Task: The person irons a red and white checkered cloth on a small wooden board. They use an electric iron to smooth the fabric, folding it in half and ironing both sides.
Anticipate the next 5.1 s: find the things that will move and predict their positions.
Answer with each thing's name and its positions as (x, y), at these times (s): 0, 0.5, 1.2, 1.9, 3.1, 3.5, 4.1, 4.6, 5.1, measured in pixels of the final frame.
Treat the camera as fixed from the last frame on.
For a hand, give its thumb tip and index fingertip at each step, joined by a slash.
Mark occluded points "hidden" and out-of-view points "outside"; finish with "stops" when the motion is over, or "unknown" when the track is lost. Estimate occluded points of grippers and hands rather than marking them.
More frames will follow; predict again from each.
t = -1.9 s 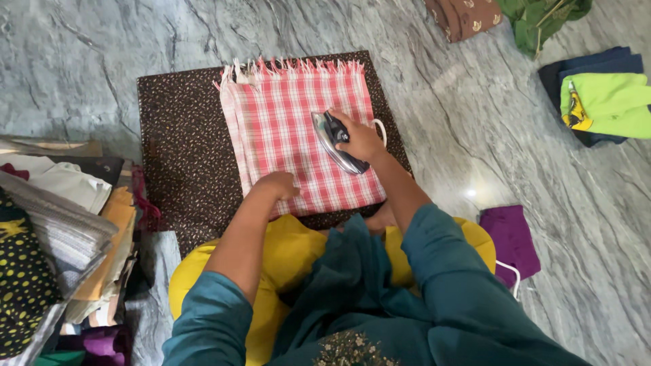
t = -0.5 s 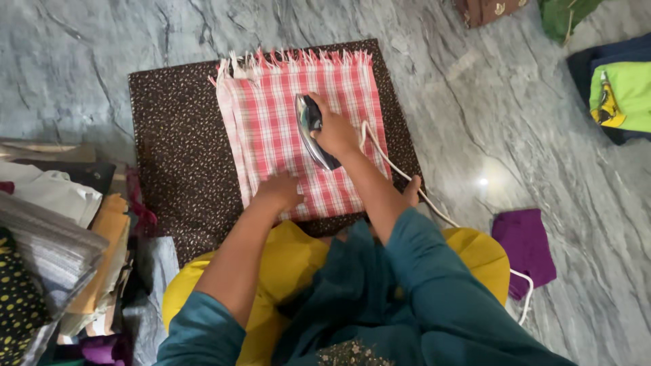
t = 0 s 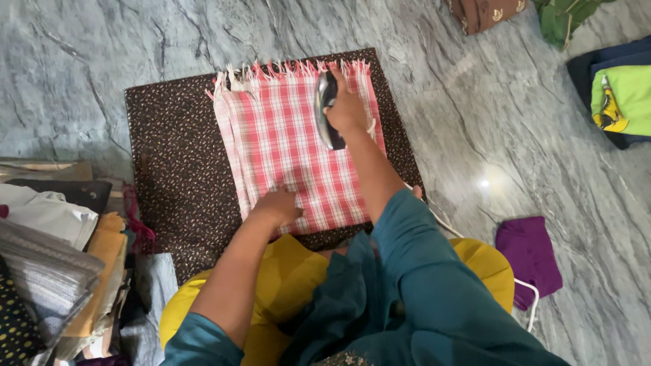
black and silver electric iron: (330, 110) (365, 120) (372, 146) (313, 172) (339, 133) (341, 166) (368, 191) (308, 205) (297, 197)
left hand: (302, 213)/(292, 196) (302, 212)/(287, 209) (302, 210)/(285, 199) (302, 212)/(286, 210) (306, 213)/(289, 212) (303, 216)/(285, 218) (293, 221)/(282, 218) (289, 219)/(284, 210) (288, 213)/(285, 204)
right hand: (325, 112)/(338, 68) (362, 120)/(382, 79) (375, 144)/(375, 106) (314, 164)/(309, 135) (342, 125)/(338, 94) (332, 167)/(338, 129) (361, 187)/(378, 151) (310, 209)/(303, 172) (301, 202)/(291, 166)

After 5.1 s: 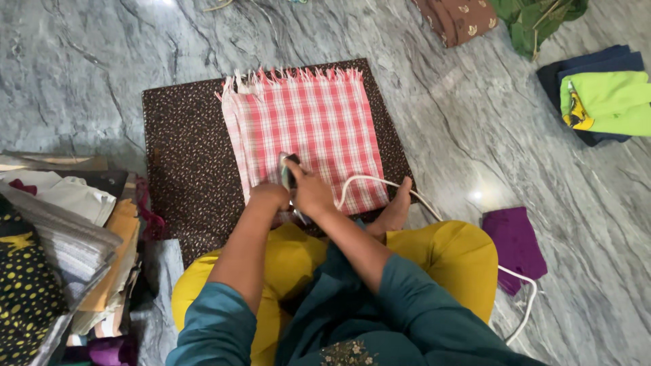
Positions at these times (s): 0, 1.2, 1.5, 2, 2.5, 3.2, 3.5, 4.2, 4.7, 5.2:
black and silver electric iron: (293, 187) (350, 174) (331, 184) (318, 181) (315, 142) (317, 149) (320, 170) (321, 190) (313, 156) (322, 120)
left hand: (285, 206)/(282, 199) (293, 200)/(282, 194) stops
right hand: (297, 192)/(288, 158) (345, 174)/(348, 140) (331, 189)/(326, 155) (316, 183)/(313, 149) (310, 142)/(313, 108) (312, 148)/(317, 115) (315, 170)/(319, 136) (319, 192)/(320, 159) (309, 156)/(311, 121) (318, 121)/(322, 89)

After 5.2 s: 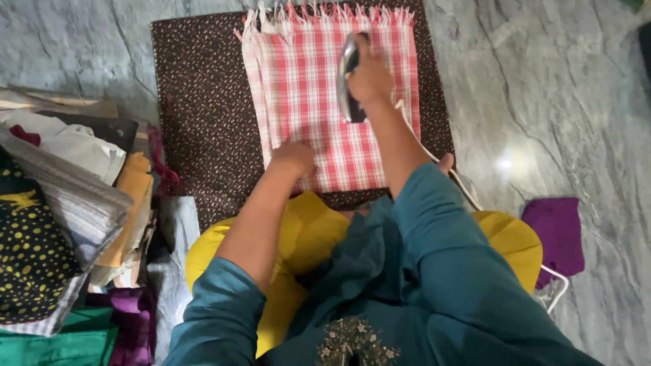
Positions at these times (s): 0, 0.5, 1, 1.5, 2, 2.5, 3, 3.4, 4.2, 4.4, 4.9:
red and white checkered cloth: (333, 102) (335, 101) (325, 109) (325, 111) (328, 103) (345, 63) (328, 63) (326, 57) (322, 147) (314, 156) (313, 149)
black and silver electric iron: (353, 78) (396, 106) (391, 132) (412, 116) (516, 107) (549, 89) (500, 93) (483, 97) (456, 108) (447, 109) (438, 113)
left hand: (316, 170)/(305, 157) (312, 172)/(299, 143) (283, 170)/(271, 145) (277, 183)/(266, 153) (287, 157)/(248, 130) (280, 20)/(288, 16) (272, 36)/(250, 21) (296, 98)/(307, 77) (303, 132)/(307, 103) (272, 160)/(267, 146) (281, 178)/(284, 157)
right hand: (349, 80)/(356, 38) (393, 103)/(410, 64) (385, 135)/(403, 101) (420, 118)/(455, 88) (516, 110)/(583, 90) (556, 92)/(616, 88) (508, 95)/(556, 78) (494, 90)/(533, 70) (478, 93)/(509, 76) (468, 93)/(498, 77) (459, 97)/(486, 82)

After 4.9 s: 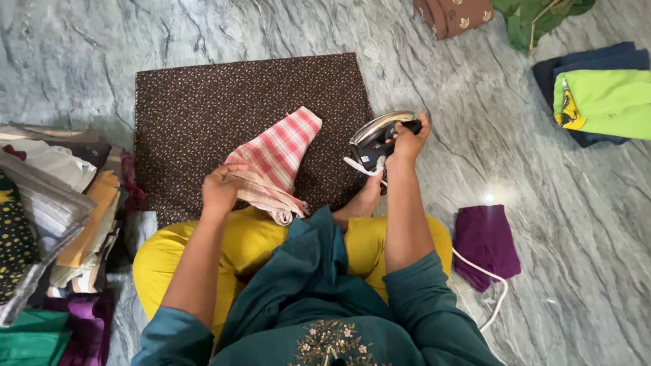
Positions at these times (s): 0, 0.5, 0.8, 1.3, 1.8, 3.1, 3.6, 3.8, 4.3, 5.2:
red and white checkered cloth: (271, 162) (261, 141) (304, 124) (298, 134) (273, 157) (272, 152) (270, 149) (269, 145) (274, 147) (269, 143)
black and silver electric iron: (382, 139) (388, 134) (400, 129) (444, 131) (426, 132) (267, 161) (270, 138) (274, 148) (298, 147) (301, 148)
left hand: (242, 184)/(246, 167) (248, 137)/(244, 114) (308, 99)/(307, 67) (224, 111)/(222, 85) (257, 189)/(260, 178) (246, 172)/(252, 157) (255, 169)/(252, 160) (255, 165)/(250, 159) (245, 168)/(240, 159) (246, 166)/(239, 147)
right hand: (397, 126)/(419, 115) (404, 121)/(426, 110) (416, 117)/(439, 106) (456, 120)/(488, 111) (438, 121)/(468, 108) (272, 162)/(264, 130) (269, 135)/(269, 105) (274, 147)/(271, 118) (297, 145)/(302, 115) (299, 148)/(303, 118)

